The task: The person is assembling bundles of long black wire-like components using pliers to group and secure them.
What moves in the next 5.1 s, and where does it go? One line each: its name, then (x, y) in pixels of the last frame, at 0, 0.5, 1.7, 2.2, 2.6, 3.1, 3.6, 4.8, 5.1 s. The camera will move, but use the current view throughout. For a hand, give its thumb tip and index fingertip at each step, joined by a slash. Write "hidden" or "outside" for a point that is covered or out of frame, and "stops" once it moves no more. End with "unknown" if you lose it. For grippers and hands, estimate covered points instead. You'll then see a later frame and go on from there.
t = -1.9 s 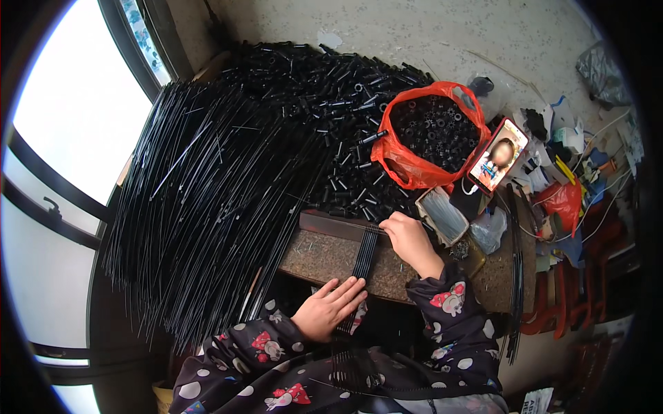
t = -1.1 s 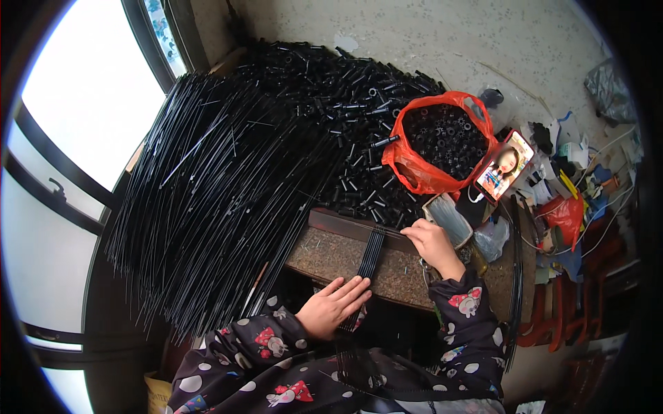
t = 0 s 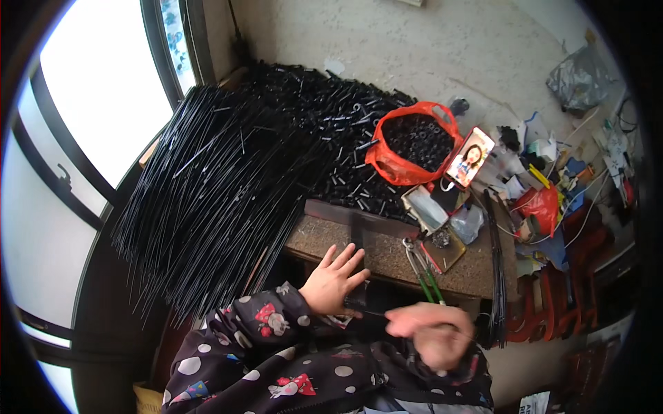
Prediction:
bundle of long black ribs: (355, 290) (349, 241) (368, 295) (367, 291) (357, 305) (360, 309) (354, 312) (347, 311) (347, 311)
thin metal tie wire: hidden hidden (383, 260) (382, 256) (368, 263) (369, 271) (360, 272) (355, 275) (354, 275)
black plastic notched sleeve: hidden hidden hidden hidden hidden (343, 238) (348, 264) stops
black plastic tube cap: hidden hidden (369, 149) (353, 152) (343, 185) (329, 233) (321, 261) (315, 261) (317, 265)
left hand: (361, 311)/(369, 271) (357, 218)/(360, 231) (371, 168)/(366, 156) (357, 162)/(356, 157) (337, 197)/(336, 197) (351, 230)/(353, 232) (342, 271)/(345, 263) (340, 274)/(343, 265) (340, 278)/(344, 267)
right hand: (439, 328)/(413, 324) (367, 283)/(343, 274) (382, 264)/(376, 261) (385, 260)/(379, 258) (372, 269)/(368, 265) (375, 276)/(373, 274) (369, 277)/(365, 274) (356, 279)/(361, 274) (354, 280)/(358, 274)

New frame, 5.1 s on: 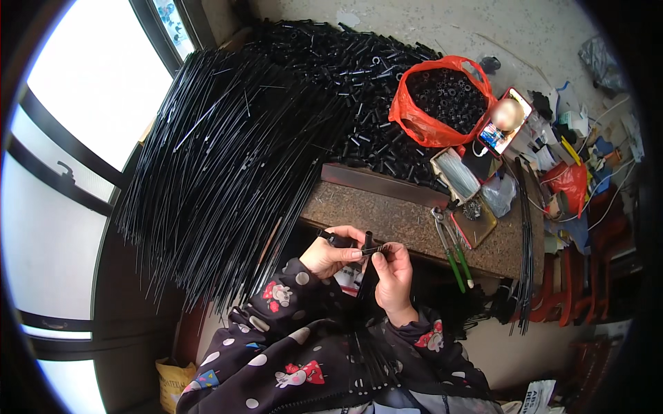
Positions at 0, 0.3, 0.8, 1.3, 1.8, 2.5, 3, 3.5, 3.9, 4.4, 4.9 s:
thin metal tie wire: (375, 249) (377, 249) (373, 247) (367, 252) (373, 252) (388, 252) (384, 251) (384, 250) (388, 250) (393, 253) (397, 256)
black plastic notched sleeve: (368, 242) (372, 243) (371, 241) (368, 247) (364, 253) (376, 248) (369, 252) (366, 259) (372, 261) (380, 253) (383, 254)
black plastic tube cap: (334, 239) (337, 252) (345, 255) (333, 247) (331, 242) (384, 219) (376, 221) (366, 230) (376, 238) (384, 231) (389, 233)
left hand: (360, 254)/(364, 240) (367, 259)/(369, 237) (367, 256)/(366, 242) (364, 258)/(366, 247) (355, 266)/(356, 258) (381, 232)/(392, 218) (373, 241)/(373, 228) (370, 247)/(369, 238) (374, 275)/(375, 244) (374, 267)/(380, 240) (376, 269)/(381, 247)
right hand: (375, 256)/(380, 248) (377, 254)/(383, 248) (377, 255)/(378, 252) (374, 259)/(366, 249) (371, 268)/(356, 263) (373, 265)/(371, 258) (371, 264)/(368, 263) (371, 266)/(363, 260) (373, 268)/(369, 262) (382, 264)/(377, 256) (383, 266)/(376, 257)

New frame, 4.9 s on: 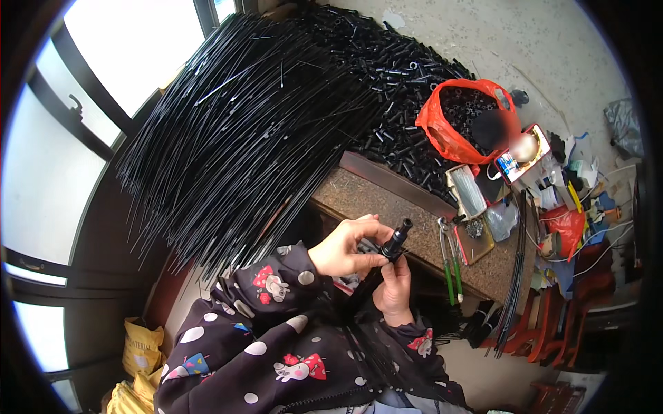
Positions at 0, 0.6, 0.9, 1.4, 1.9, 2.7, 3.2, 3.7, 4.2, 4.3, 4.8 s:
bundle of long black ribs: (364, 293) (366, 292) (367, 296) (368, 293) (372, 294) (365, 294) (374, 255) (364, 270) (369, 257) stops
thin metal tie wire: (404, 256) (407, 257) (411, 263) (408, 261) (404, 259) (397, 262) (393, 264) (394, 256) (396, 248) (397, 247) (391, 249)
black plastic notched sleeve: (391, 250) (397, 257) (397, 266) (388, 264) (389, 261) (374, 274) (392, 242) (375, 260) (384, 237) stops
black plastic tube cap: (401, 232) (410, 239) (411, 248) (401, 242) (395, 240) (381, 260) (393, 229) (379, 246) (391, 218) stops
left hand: (383, 263)/(392, 243) (382, 264)/(388, 251) (383, 265)/(380, 261) (378, 258)/(377, 258) (376, 256)/(379, 254) (375, 257)/(382, 252) (389, 258)/(390, 240) (369, 277)/(387, 252) (381, 265)/(392, 237) stops
right hand: (388, 263)/(382, 252) (393, 270)/(384, 254) (392, 279)/(381, 265) (387, 274)/(382, 264) (383, 274)/(378, 269) (364, 291)/(364, 277) (385, 256)/(390, 249) (368, 272)/(380, 263) (385, 256)/(395, 255) (385, 255)/(397, 256) (377, 252)/(403, 248)

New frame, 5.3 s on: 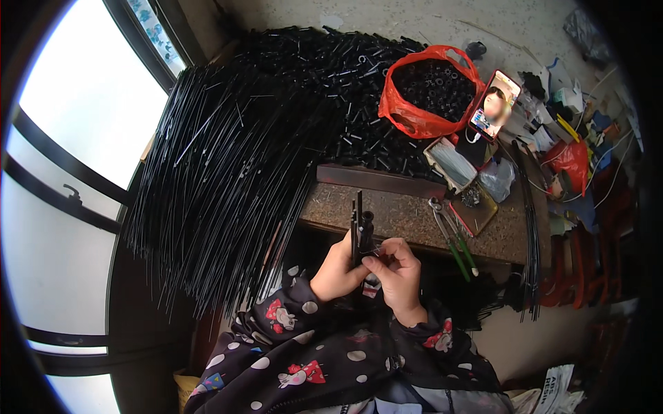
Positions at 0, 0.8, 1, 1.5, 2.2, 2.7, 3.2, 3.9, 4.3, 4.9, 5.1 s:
bundle of long black ribs: (357, 261) (350, 262) (351, 261) (355, 259) (358, 256) (345, 248) (322, 229) (296, 241) (303, 231) (330, 225) (341, 227)
green-handled pliers: (452, 238) (452, 238) (452, 238) (452, 238) (452, 238) (451, 235) (423, 264) (390, 267) (397, 261) (396, 278) (397, 280)
black plastic notched sleeve: (367, 242) (358, 242) (359, 242) (364, 242) (365, 241) (357, 238) (330, 210) hidden hidden hidden hidden
black plastic tube cap: (368, 223) (358, 222) (358, 223) (365, 222) (365, 221) (361, 215) (331, 185) (286, 208) (306, 199) (350, 190) (368, 199)
left hand: (372, 263)/(374, 250) (366, 265)/(368, 241) (366, 263)/(369, 243) (369, 263)/(369, 242) (373, 256)/(378, 244) (383, 257)/(372, 244) (375, 276)/(342, 169) (356, 283)/(336, 205) (362, 276)/(349, 209) (378, 281)/(368, 220) (388, 269)/(373, 222)
right hand: (366, 260)/(376, 256) (363, 258)/(371, 253) (363, 258)/(371, 253) (364, 261)/(372, 252) (370, 255)/(381, 247) (452, 268)/(456, 245) (442, 300)/(450, 295) (407, 291)/(420, 263) (421, 279)/(439, 246) (402, 312)/(396, 299) (400, 312)/(382, 288)

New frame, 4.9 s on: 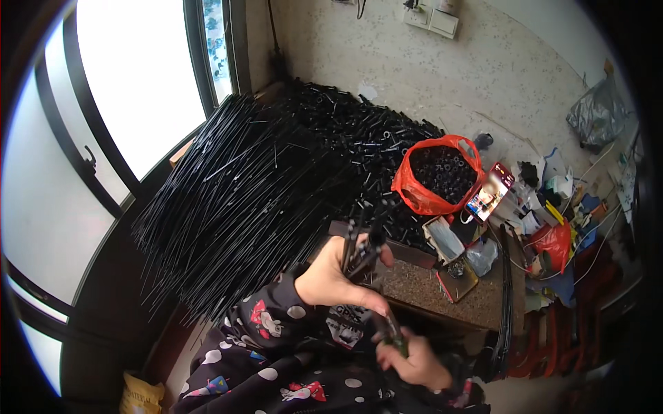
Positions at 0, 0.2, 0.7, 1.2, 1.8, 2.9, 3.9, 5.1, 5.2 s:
bundle of long black ribs: (354, 264) (361, 268) (350, 264) (368, 269) (368, 269) (361, 271) (351, 274) (331, 261) (334, 265)
green-handled pliers: (387, 321) (388, 323) (390, 309) (454, 303) (429, 281) (412, 278) (410, 278) (396, 313) (396, 311)
black plastic notched sleeve: hidden hidden hidden hidden (379, 264) (371, 268) (362, 267) hidden hidden
black plastic tube cap: (375, 241) (385, 250) (364, 238) (384, 242) (382, 243) (373, 245) (365, 243) (349, 229) (356, 233)
left hand: (384, 311)/(383, 266) (391, 304)/(386, 268) (393, 292)/(387, 260) (396, 280)/(387, 250) (390, 289)/(388, 264) (382, 288)/(380, 268) (379, 281)/(370, 279) (349, 280)/(354, 262) (352, 283)/(358, 262)
right hand: (389, 350)/(385, 338) (388, 349)/(374, 328) (378, 331)/(386, 323) (403, 319)/(408, 314) (385, 311)/(393, 297) (377, 317)/(383, 302) (408, 321)/(417, 301) (415, 342)/(422, 325) (418, 345)/(416, 335)

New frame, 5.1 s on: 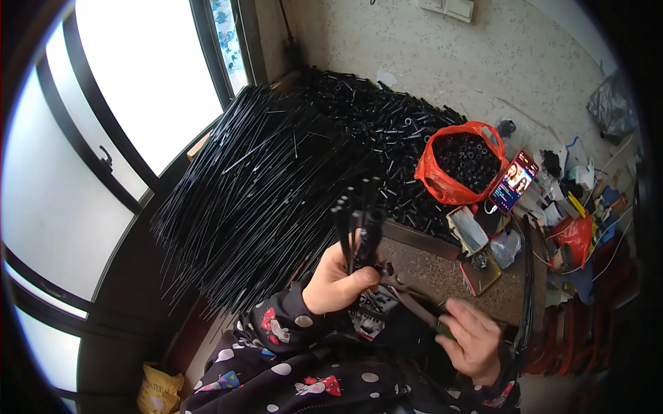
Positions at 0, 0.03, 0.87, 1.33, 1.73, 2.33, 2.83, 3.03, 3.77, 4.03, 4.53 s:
bundle of long black ribs: (354, 254) (358, 259) (373, 259) (373, 259) (365, 255) (375, 257) (376, 258) (368, 248) (369, 255) (356, 255) (381, 251)
green-handled pliers: (420, 308) (420, 306) (428, 308) (406, 325) (406, 320) (405, 321) (411, 318) (412, 313) (387, 318) (488, 251) (466, 254)
black plastic tube cap: (374, 220) (381, 225) (406, 231) (397, 235) (389, 235) (393, 238) (411, 241) (387, 229) (370, 248) (365, 253) (389, 250)
left hand: (373, 274)/(379, 255) (376, 277)/(383, 255) (381, 273)/(401, 238) (395, 284)/(401, 265) (395, 304)/(395, 250) (407, 307)/(406, 252) (406, 305)/(409, 247) (403, 297)/(401, 247) (412, 282)/(403, 257) (402, 289)/(399, 253) (418, 285)/(414, 258)
right hand: (437, 338)/(445, 321) (440, 342)/(439, 331) (449, 338)/(436, 337) (419, 349)/(400, 347) (408, 352)/(403, 335) (404, 358)/(392, 345) (407, 346)/(408, 322) (417, 322)/(423, 304) (378, 337)/(380, 337) (477, 271)/(481, 269) (477, 268)/(479, 264)

